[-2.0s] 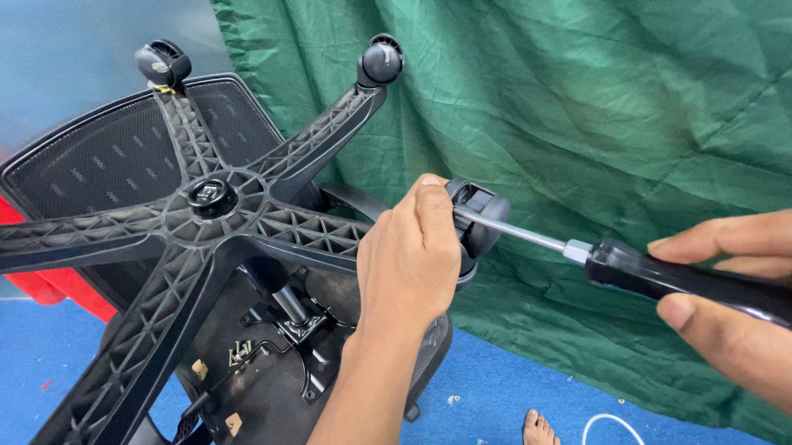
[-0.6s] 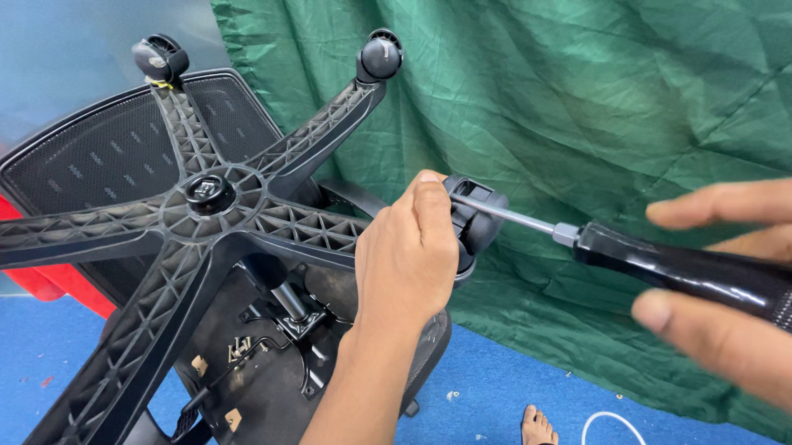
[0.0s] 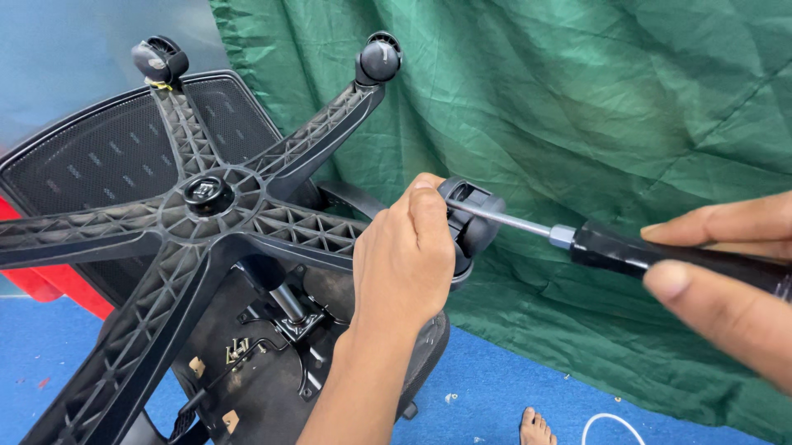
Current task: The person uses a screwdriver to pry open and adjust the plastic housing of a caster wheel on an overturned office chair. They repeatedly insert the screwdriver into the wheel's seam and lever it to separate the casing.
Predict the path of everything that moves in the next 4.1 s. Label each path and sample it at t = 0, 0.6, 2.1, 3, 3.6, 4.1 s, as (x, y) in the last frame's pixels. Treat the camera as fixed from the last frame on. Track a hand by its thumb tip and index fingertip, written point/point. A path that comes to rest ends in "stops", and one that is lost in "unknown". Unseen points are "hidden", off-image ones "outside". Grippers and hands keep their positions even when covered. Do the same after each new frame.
black-handled screwdriver: (619, 253) (622, 257) (621, 267) (622, 265) (627, 257) (624, 270)
black five-arm chair base with casters: (209, 200) (211, 200) (212, 199) (212, 199) (239, 192) (238, 180)
left hand: (421, 188)/(449, 201) (422, 188)/(449, 200) (423, 190)/(452, 201) (422, 194)/(453, 205) (425, 193)/(453, 209) (416, 205)/(447, 220)
right hand: (654, 282)/(661, 234) (659, 294)/(646, 236) (672, 324)/(650, 242) (682, 288)/(660, 249) (694, 268)/(650, 235) (684, 280)/(662, 239)

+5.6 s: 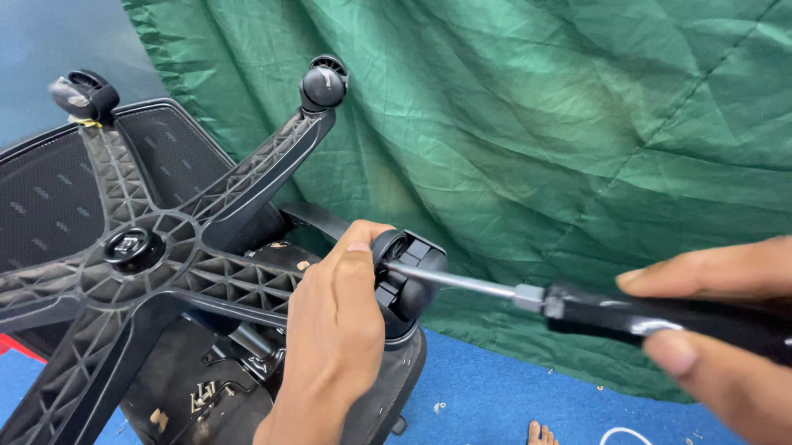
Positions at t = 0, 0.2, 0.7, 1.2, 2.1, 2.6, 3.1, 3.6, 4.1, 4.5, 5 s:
black-handled screwdriver: (599, 315) (617, 289) (602, 286) (583, 270) (578, 268) (573, 264) (568, 279) (564, 285) (559, 295) (562, 305) (564, 320)
black five-arm chair base with casters: (135, 255) (132, 257) (132, 259) (123, 269) (137, 260) (141, 251) (148, 253) stops
left hand: (350, 243)/(391, 252) (350, 229)/(394, 249) (344, 229)/(390, 247) (349, 235)/(388, 248) (372, 261)/(372, 248) (376, 260)/(375, 243) (334, 262)/(386, 259) (341, 282)/(375, 284) (345, 279)/(375, 291) (346, 277)/(382, 290) (347, 287)/(375, 303)
right hand: (656, 330)/(643, 287) (686, 306)/(674, 272) (659, 305)/(641, 265) (621, 309)/(604, 252) (624, 297)/(617, 236) (635, 273)/(631, 235) (627, 287)/(625, 240) (612, 318)/(616, 246) (609, 314)/(604, 256) (612, 319)/(594, 272) (619, 354)/(590, 292)

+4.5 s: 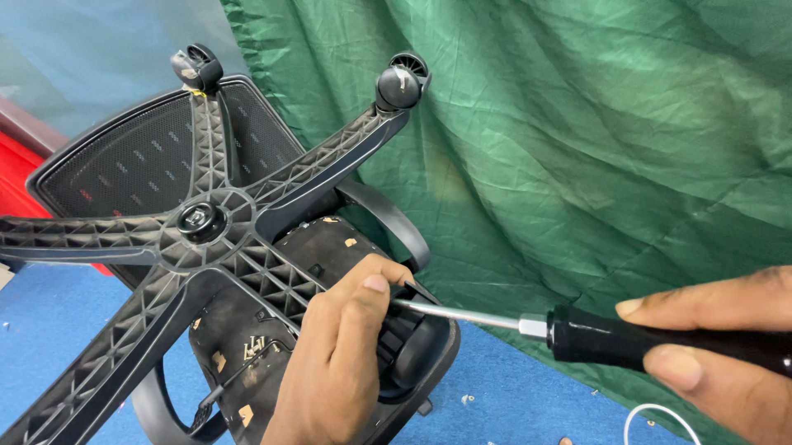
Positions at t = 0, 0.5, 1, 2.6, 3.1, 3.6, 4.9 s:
black-handled screwdriver: (599, 340) (598, 357) (593, 356) (563, 255) (535, 232) (509, 210) (517, 202)
black five-arm chair base with casters: (202, 226) (203, 226) (209, 221) (194, 250) (192, 282) (278, 311) (283, 280)
left hand: (370, 273)/(406, 290) (371, 282)/(399, 301) (365, 296)/(391, 313) (419, 411)/(326, 318) (391, 409)/(340, 339) (419, 410)/(347, 349) (403, 390)/(337, 344)
right hand: (656, 366)/(643, 312) (657, 407)/(633, 332) (654, 399)/(633, 329) (622, 287)/(609, 239) unknown

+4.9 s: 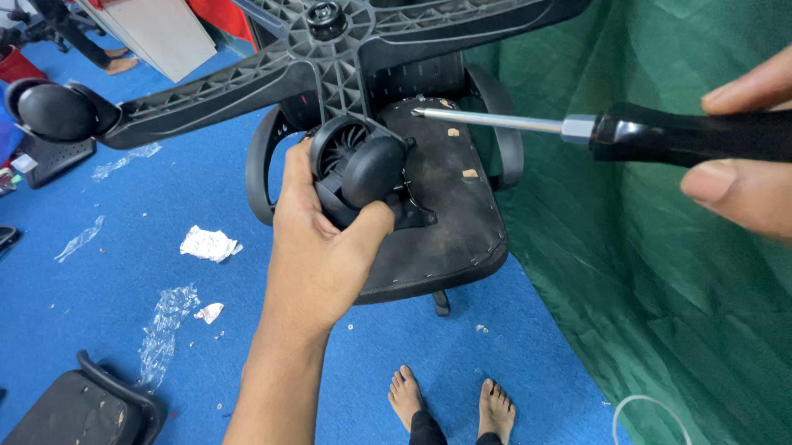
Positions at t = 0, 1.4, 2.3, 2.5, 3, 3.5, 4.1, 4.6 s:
black-handled screwdriver: (621, 133) (649, 96) (734, 124) (702, 129) (699, 136) (751, 118) (775, 112) (763, 135)
black five-arm chair base with casters: (328, 25) outside outside outside outside (408, 16) (417, 21) (418, 7)
left hand: (383, 208)/(350, 134) (434, 197)/(408, 128) (454, 200)/(433, 128) (460, 197)/(442, 127) (461, 206)/(441, 141) (473, 194)/(451, 129) (491, 198)/(461, 128) (492, 195)/(464, 110)
right hand: (685, 166)/(719, 114) (738, 144)/(782, 88) (733, 161)/(761, 87) (718, 166)/(740, 97) (712, 172)/(733, 100) (744, 164)/(765, 88) (748, 160)/(771, 73) (749, 193)/(742, 93)

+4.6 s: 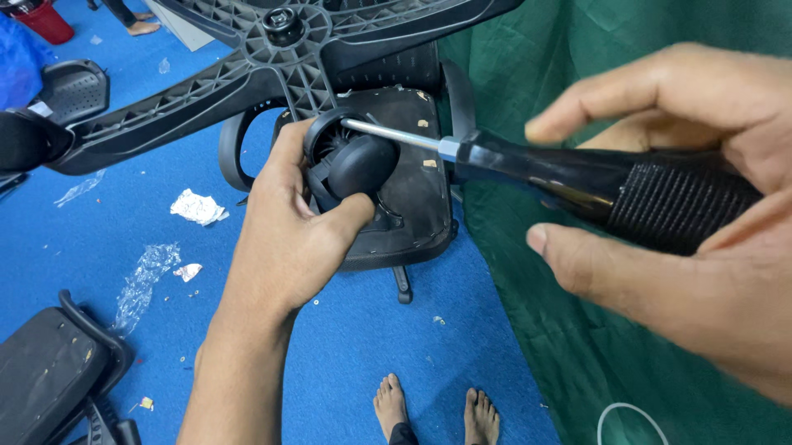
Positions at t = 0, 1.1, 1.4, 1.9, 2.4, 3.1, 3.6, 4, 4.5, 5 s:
black-handled screwdriver: (554, 174) (570, 169) (540, 168) (566, 176) (550, 172) (573, 170) (573, 156) (612, 171) (625, 172) (629, 144)
black five-arm chair base with casters: (283, 30) (280, 29) (283, 27) (278, 25) (225, 8) (204, 5) outside (188, 19) (235, 47) (245, 51)
left hand: (364, 205)/(348, 124) (322, 119)/(353, 146) (318, 126)/(351, 147) (308, 128)/(347, 136) (313, 99)/(351, 121) (380, 54)/(383, 98) (376, 60)/(382, 86) (305, 92)/(306, 70) (228, 150)/(209, 145) (241, 183)/(216, 181)
right hand: (541, 227)/(540, 134) (550, 199)/(552, 152) (552, 185)/(543, 163) (548, 212)/(566, 148) (550, 202)/(575, 147) (550, 218)/(597, 126) (548, 193)/(591, 137) (605, 207)/(648, 161) (617, 217)/(659, 158) (618, 184)/(682, 124)

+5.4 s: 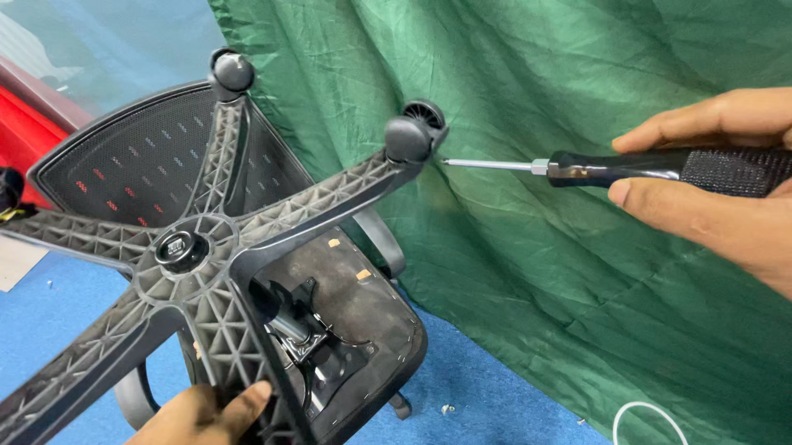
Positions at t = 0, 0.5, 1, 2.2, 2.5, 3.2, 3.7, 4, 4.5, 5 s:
black-handled screwdriver: (616, 171) (613, 196) (622, 221) (620, 230) (614, 241) (598, 254) (615, 258) (635, 257) (637, 276) (638, 282)
black five-arm chair base with casters: (183, 255) (181, 248) (189, 236) (149, 265) (142, 262) (143, 259) (145, 262) (149, 260) (153, 252) (155, 251)
left hand: (262, 391)/(223, 415) (308, 336)/(232, 301) (383, 384)/(377, 292) (452, 258)/(385, 199) (452, 242)/(393, 209) (385, 147)/(407, 200) (386, 168)/(409, 213) (386, 170)/(423, 201) (391, 171)/(432, 196) (394, 178)/(437, 198)
right hand: (624, 199)/(629, 149) (617, 225)/(615, 176) (631, 252)/(634, 200) (639, 263)/(653, 211) (632, 273)/(645, 224) (593, 291)/(603, 234) (674, 318)/(673, 249) (700, 273)/(664, 301) (681, 302)/(678, 272) (702, 351)/(702, 292)

